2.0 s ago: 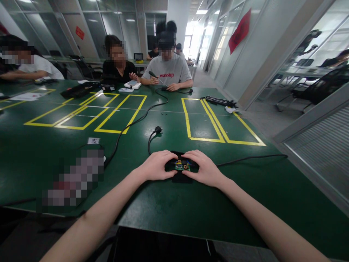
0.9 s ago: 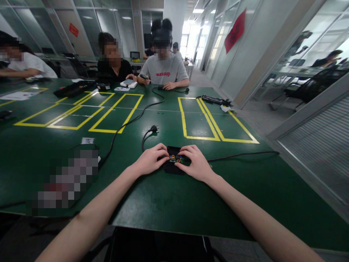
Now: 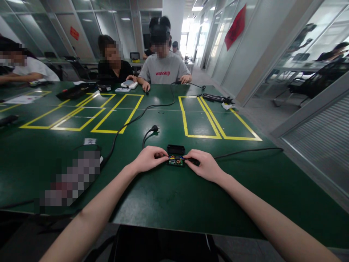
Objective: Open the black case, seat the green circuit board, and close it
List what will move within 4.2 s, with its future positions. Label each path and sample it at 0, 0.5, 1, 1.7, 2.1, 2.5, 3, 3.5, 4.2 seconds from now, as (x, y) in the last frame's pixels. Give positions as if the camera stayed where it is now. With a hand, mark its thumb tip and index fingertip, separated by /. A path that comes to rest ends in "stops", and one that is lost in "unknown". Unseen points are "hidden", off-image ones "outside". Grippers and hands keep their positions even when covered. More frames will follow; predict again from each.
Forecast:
black case lid: (176, 149) (176, 149) (176, 149) (175, 151) (175, 151) (177, 152) (178, 153) (176, 159) (179, 160)
left hand: (168, 159)/(168, 159) (167, 158)/(168, 161) (167, 164)/(169, 164) (172, 172)/(174, 156) (172, 170)/(176, 153) (172, 169)/(179, 145) (172, 169)/(178, 146) (173, 167)/(172, 160) (174, 166)/(177, 159)
right hand: (186, 161)/(183, 162) (182, 164)/(179, 161) (183, 154)/(179, 144) (181, 155)/(175, 148) (182, 155)/(181, 154) (184, 155)/(181, 149) (185, 155)/(181, 149) (184, 163)/(183, 160) (181, 167)/(180, 161)

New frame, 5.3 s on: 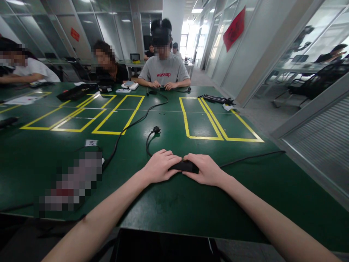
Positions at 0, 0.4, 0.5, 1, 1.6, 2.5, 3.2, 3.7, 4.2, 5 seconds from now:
green circuit board with power cord: hidden hidden hidden hidden hidden (231, 136) (236, 135) (238, 138) (243, 133) (198, 148)
black case lid: (183, 165) (186, 163) (187, 160) (237, 125) (226, 136) (240, 132) (240, 131) (240, 131) (223, 134) (195, 141)
black case base: (183, 169) (186, 167) (187, 163) (236, 128) (225, 138) (231, 140) (231, 138) (231, 138) (231, 138) (193, 157)
left hand: (181, 170)/(181, 163) (182, 168)/(185, 158) (182, 165)/(187, 153) (180, 169)/(182, 166) (179, 169)/(182, 167) (178, 169)/(181, 167) (178, 169)/(181, 167) (178, 169)/(182, 167) (178, 170)/(181, 167) (178, 165)/(183, 159)
right hand: (183, 173)/(183, 165) (185, 171)/(192, 166) (189, 161)/(194, 160) (232, 128)/(241, 132) (225, 139)/(230, 137) (237, 134)/(241, 132) (230, 137)/(233, 132) (230, 137)/(234, 138) (238, 133)/(239, 131) (195, 153)/(192, 146)

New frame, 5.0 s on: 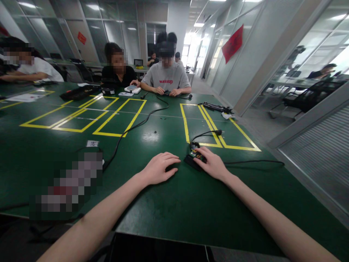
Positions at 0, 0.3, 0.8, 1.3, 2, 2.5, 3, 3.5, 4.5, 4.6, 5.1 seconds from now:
green circuit board with power cord: (197, 154) (178, 177) (177, 172) (176, 168) (174, 166) (176, 174) (176, 173) (175, 172) (175, 167) stops
black case lid: (195, 146) (189, 150) (178, 158) (176, 157) stops
black case base: (193, 162) (179, 192) (178, 183) (178, 183) (178, 183) (178, 183) (179, 178) (177, 175) (175, 171) stops
left hand: (177, 170)/(182, 164) (180, 188)/(173, 174) (178, 184)/(179, 168) (169, 168)/(172, 165) (167, 165)/(171, 162) (167, 175)/(168, 174) (168, 173)/(168, 173) (167, 171)/(163, 173) (165, 167)/(161, 170) (165, 166)/(162, 168) (168, 158)/(168, 154)
right hand: (194, 159)/(191, 152) (176, 184)/(171, 176) (177, 174)/(174, 168) (180, 173)/(177, 166) (181, 169)/(178, 160) (189, 174)/(188, 176) (188, 175)/(186, 176) (184, 178)/(185, 176) (185, 170)/(184, 171) (185, 170)/(184, 171) (182, 159)/(181, 155)

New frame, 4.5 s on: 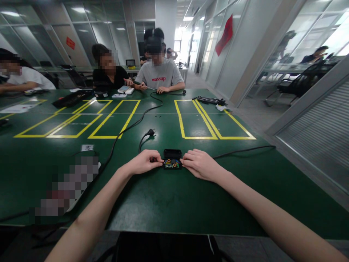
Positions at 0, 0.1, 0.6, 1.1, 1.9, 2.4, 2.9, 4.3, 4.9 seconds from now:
black case lid: (172, 154) (172, 154) (171, 154) (171, 155) (172, 159) (171, 162) (174, 162) (196, 136) (220, 134)
black case base: (172, 167) (172, 168) (172, 167) (172, 167) (172, 167) (172, 167) (174, 166) (195, 139) (219, 137)
left hand: (162, 165)/(159, 168) (162, 163)/(160, 166) (165, 156)/(165, 151) (163, 156)/(163, 152) (161, 162)/(166, 157) (167, 169)/(166, 163) (172, 168)/(171, 164) (185, 179)/(191, 172) (183, 178)/(183, 179)
right hand: (183, 165)/(182, 166) (182, 165)/(181, 167) (179, 155)/(177, 151) (178, 156)/(176, 151) (183, 161)/(179, 159) (181, 170)/(173, 160) (176, 169)/(173, 163) (200, 134)/(197, 142) (220, 136)/(224, 135)

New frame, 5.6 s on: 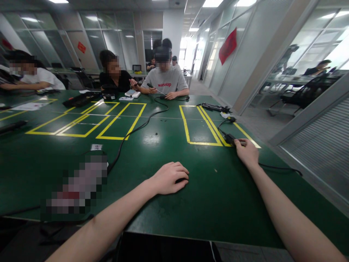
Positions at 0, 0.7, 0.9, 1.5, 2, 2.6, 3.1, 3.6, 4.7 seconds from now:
green circuit board with power cord: hidden (228, 142) (228, 141) (241, 140) (232, 142) (193, 159) (184, 166) (180, 166) (178, 165)
black case lid: (230, 138) (237, 139) (236, 139) hidden hidden (188, 148) hidden hidden (177, 155)
black case base: (228, 141) (228, 145) (228, 144) (228, 144) (223, 144) (204, 159) (179, 178) (179, 180) (177, 175)
left hand: (188, 182)/(188, 183) (187, 181)/(188, 183) (187, 181)/(187, 183) (187, 182)/(187, 183) (187, 182)/(187, 183) (185, 173)/(188, 169) (179, 176)/(178, 165) (179, 182)/(182, 159) (171, 163)/(170, 166)
right hand: (234, 141)/(235, 141) (238, 141)/(240, 140) (229, 142)/(234, 141) (235, 139)/(239, 137) (226, 143)/(230, 139) (190, 163)/(184, 155) (184, 169)/(179, 161) (177, 167)/(176, 164) (183, 171)/(177, 165)

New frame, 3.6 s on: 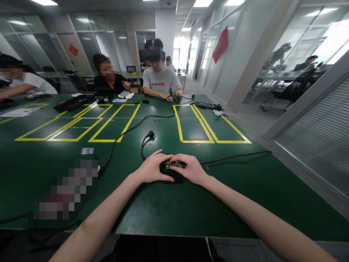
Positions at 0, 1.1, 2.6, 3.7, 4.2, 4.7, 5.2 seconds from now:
black case lid: hidden (169, 155) (169, 155) (169, 155) (170, 157) (170, 159) (170, 164)
black case base: (173, 179) (171, 174) (171, 168) stops
left hand: (174, 182)/(176, 158) (165, 163)/(165, 166) (164, 164)/(163, 165) (160, 163)/(160, 165) (163, 158)/(164, 155) (161, 159)/(164, 155) (163, 174)/(165, 164)
right hand: (171, 167)/(169, 163) (177, 170)/(171, 164) (181, 165)/(179, 165) (179, 164)/(178, 167) (178, 156)/(178, 153) (176, 161)/(174, 156) (178, 172)/(180, 168)

